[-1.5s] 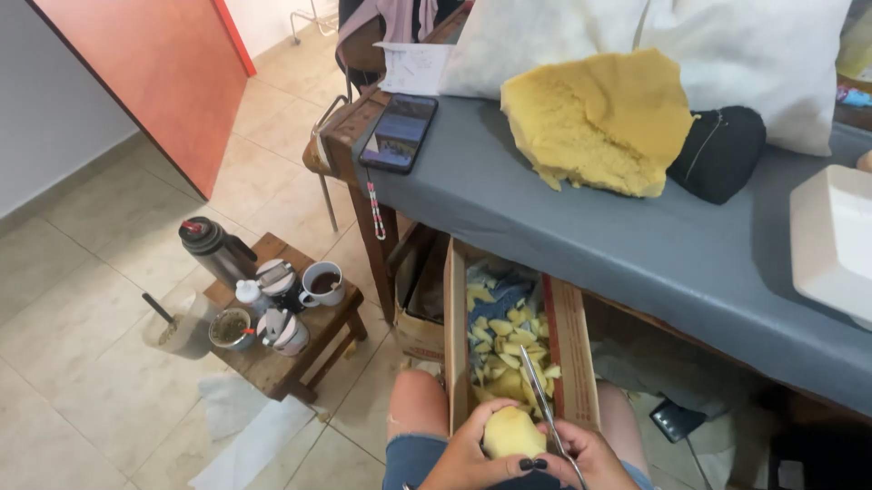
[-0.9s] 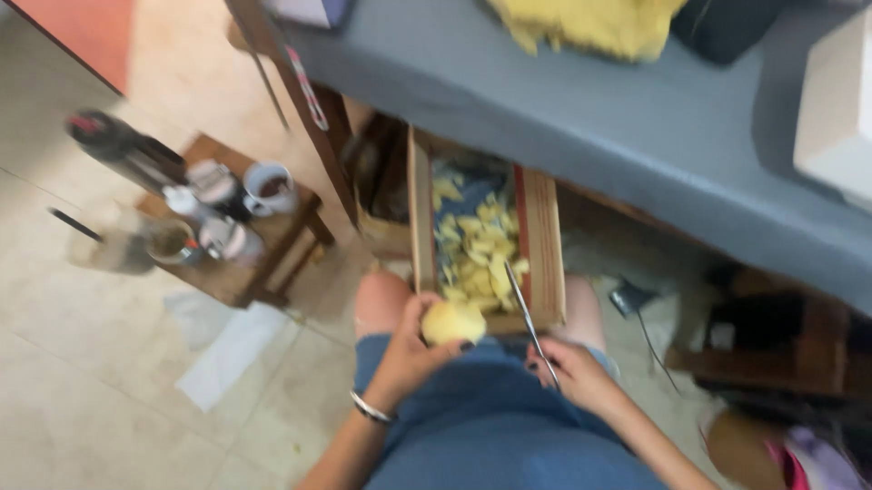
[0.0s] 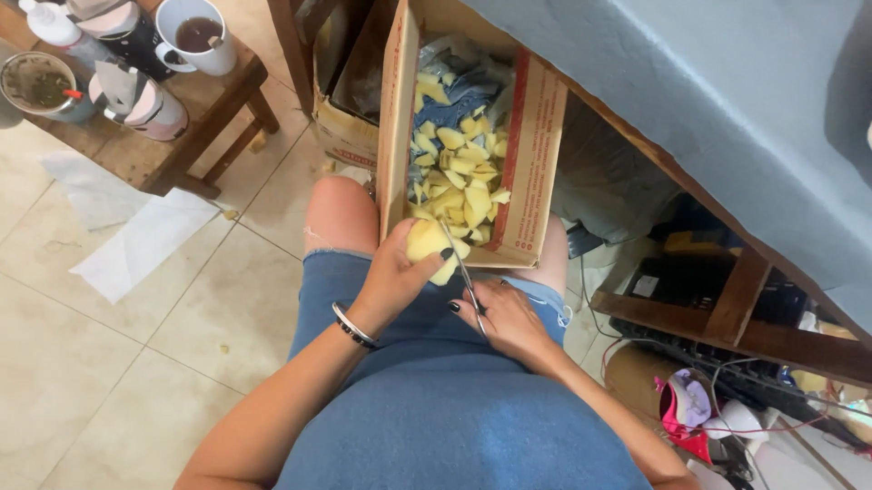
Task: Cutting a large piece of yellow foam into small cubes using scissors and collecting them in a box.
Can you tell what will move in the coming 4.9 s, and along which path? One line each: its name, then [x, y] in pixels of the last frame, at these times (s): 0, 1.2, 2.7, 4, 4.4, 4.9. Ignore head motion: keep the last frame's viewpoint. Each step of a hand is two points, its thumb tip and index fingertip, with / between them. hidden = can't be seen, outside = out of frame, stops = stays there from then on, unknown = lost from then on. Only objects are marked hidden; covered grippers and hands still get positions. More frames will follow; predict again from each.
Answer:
metal scissors: [465, 276] [472, 280] [482, 274] [474, 284] [469, 277] [484, 273]
left hand: [442, 256]/[430, 225] [439, 262]/[441, 244] [417, 250]/[407, 221] [433, 267]/[439, 242] [437, 256]/[437, 233] [422, 248]/[423, 221]
right hand: [454, 307]/[470, 308] [460, 307]/[480, 305] [472, 304]/[489, 304] [457, 314]/[487, 295] [460, 302]/[486, 304] [472, 303]/[489, 308]

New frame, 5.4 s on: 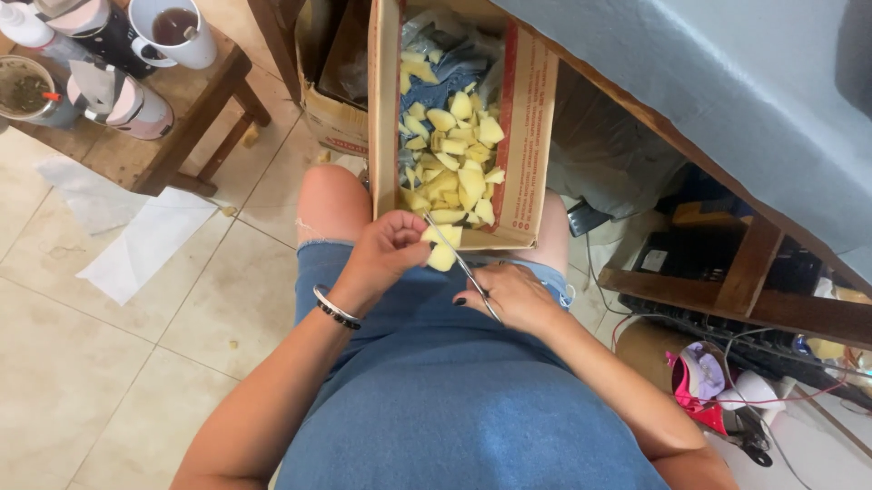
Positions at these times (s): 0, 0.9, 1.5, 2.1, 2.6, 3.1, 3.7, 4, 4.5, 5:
small pale yellow foam chunk: [441, 245] [440, 240] [436, 237] [426, 231] [437, 234] [432, 234] [442, 246] [433, 241] [444, 244] [428, 228]
left hand: [430, 253]/[426, 229] [439, 243]/[432, 224] [437, 251]/[423, 228] [419, 242]/[420, 212] [430, 242]/[414, 214] [433, 243]/[427, 218] [430, 258]/[413, 230] [423, 244]/[415, 219] [433, 252]/[427, 228] [429, 235]/[425, 208]

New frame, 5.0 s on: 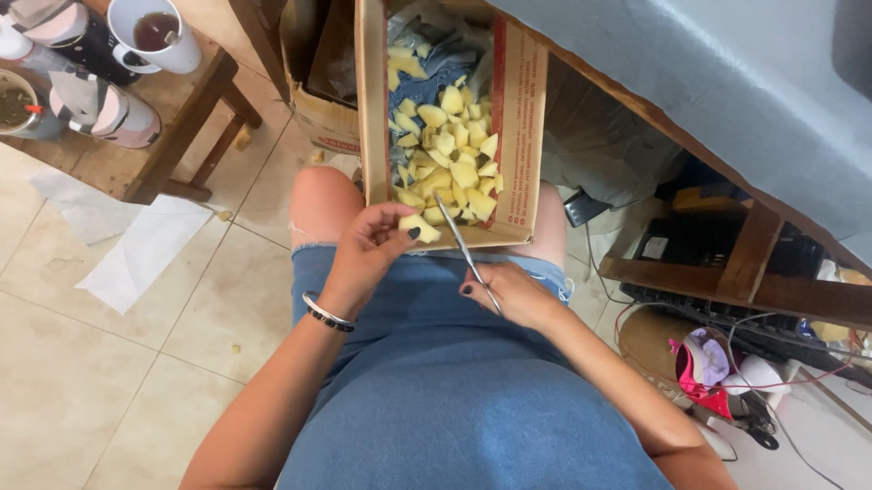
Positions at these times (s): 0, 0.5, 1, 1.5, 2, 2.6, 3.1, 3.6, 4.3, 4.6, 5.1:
metal scissors: [465, 253] [450, 266] [474, 256] [514, 241] [513, 237] [509, 244] [523, 244] [516, 249] [562, 263] [543, 260] [524, 249]
small pale yellow foam chunk: [420, 229] [439, 237] [423, 211] hidden hidden hidden hidden hidden hidden hidden hidden
left hand: [422, 235]/[416, 208] [429, 242]/[423, 233] [418, 215]/[418, 204] [400, 14]/outside outside outside outside outside [426, 181]/[424, 179] [441, 201]/[431, 183] [453, 168]/[423, 138]
right hand: [457, 286]/[472, 295] [444, 299]/[456, 300] [464, 283]/[485, 301] [506, 264]/[499, 272] [492, 264]/[490, 275] [490, 264]/[489, 275] [510, 265]/[502, 276] [496, 277]/[501, 276] [528, 291]/[531, 288] [511, 293]/[516, 288] [506, 285]/[510, 284]

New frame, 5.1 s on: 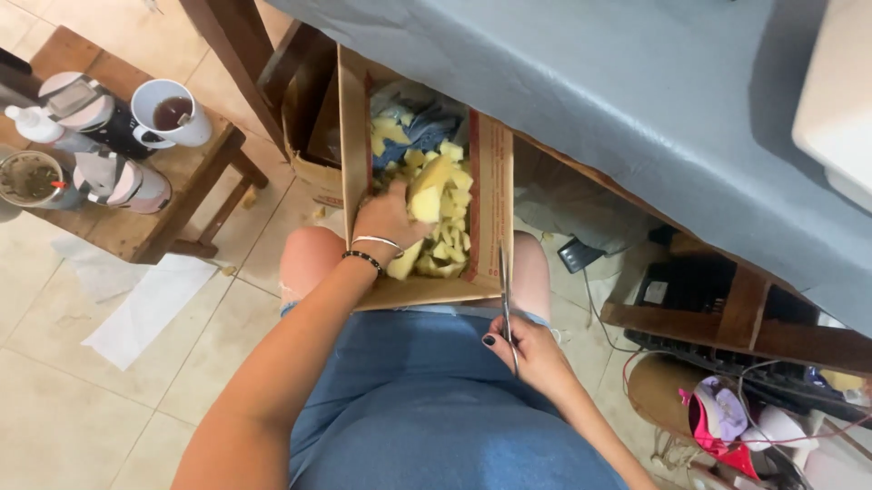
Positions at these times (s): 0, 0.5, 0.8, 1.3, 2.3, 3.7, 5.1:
metal scissors: [505, 302] [503, 317] [502, 317] [449, 299] [448, 303] [474, 303] [463, 333]
long dark yellow foam wedge: [425, 201] [444, 204] [444, 233] [408, 288] [395, 294] [397, 299] [402, 305]
left hand: [435, 227]/[408, 199] [422, 239]/[413, 188] [438, 268]/[428, 203] [387, 318]/[400, 262] [368, 316]/[385, 268] [394, 330]/[395, 267] [392, 326]/[403, 278]
right hand: [488, 338]/[493, 337] [487, 346]/[494, 346] [484, 345]/[485, 347] [438, 331]/[451, 336] [438, 338]/[460, 348] [469, 333]/[475, 348] [449, 367]/[469, 350]

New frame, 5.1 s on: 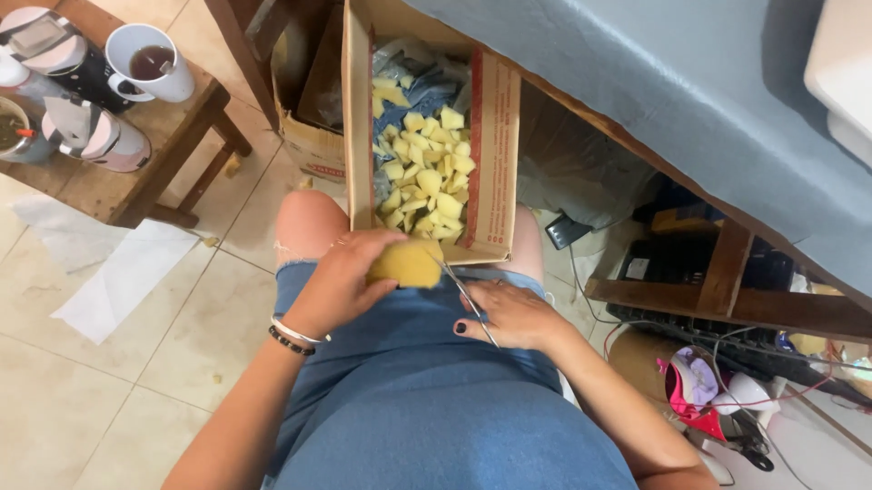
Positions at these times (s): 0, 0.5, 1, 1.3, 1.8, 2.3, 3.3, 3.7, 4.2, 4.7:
metal scissors: [465, 294] [451, 267] [448, 279] [446, 275] [462, 273] [444, 271] [451, 279] [446, 271] [448, 272] [457, 276]
long dark yellow foam wedge: [406, 264] [407, 261] [412, 262] [406, 257] [394, 250] [405, 267] [413, 285] [415, 277] [421, 284] [409, 266]
left hand: [395, 285]/[407, 235] [393, 283]/[406, 238] [399, 282]/[417, 244] [397, 280]/[407, 233] [406, 260]/[389, 203] [419, 261]/[408, 227] [418, 268]/[417, 242] [421, 253]/[421, 239] [422, 266]/[426, 247] [419, 266]/[411, 214]
right hand: [452, 326]/[470, 312] [449, 300]/[469, 305] [442, 318]/[455, 312] [438, 307]/[458, 313] [460, 312]/[470, 310] [435, 304]/[450, 307] [434, 318]/[465, 288] [440, 301]/[464, 300] [440, 300]/[464, 291] [446, 309]/[473, 292]

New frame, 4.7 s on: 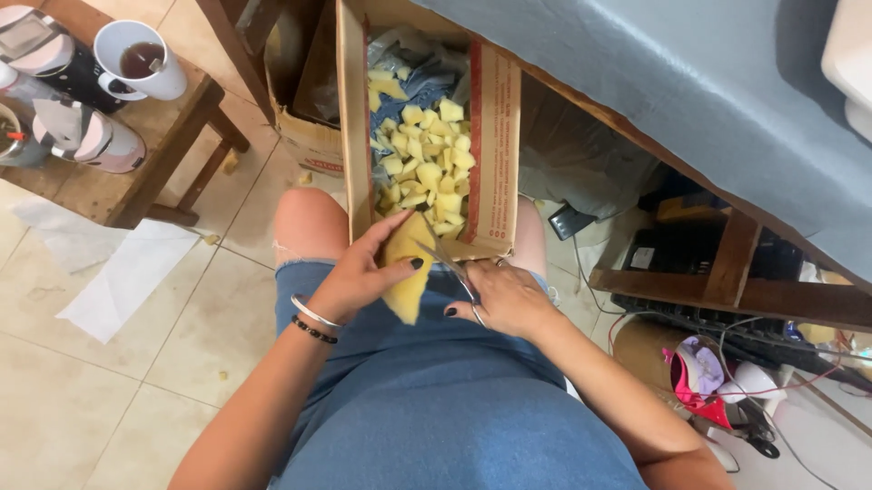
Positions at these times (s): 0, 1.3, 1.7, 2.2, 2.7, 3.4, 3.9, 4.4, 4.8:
long dark yellow foam wedge: [407, 265] [399, 258] [419, 248] [400, 235] [415, 244] [397, 248] [408, 245] [396, 244] [422, 265]
left hand: [417, 266]/[409, 213] [408, 261]/[404, 212] [418, 270]/[409, 241] [392, 258]/[388, 216] [403, 265]/[400, 230] [380, 262]/[382, 225] [398, 257]/[395, 213] [388, 264]/[388, 221] [399, 267]/[424, 254]
right hand: [447, 308]/[474, 289] [448, 292]/[464, 296] [438, 299]/[470, 281] [456, 292]/[471, 300] [440, 296]/[461, 298] [457, 315]/[481, 303] [440, 307]/[465, 310] [462, 300]/[471, 312] [454, 330]/[461, 310]

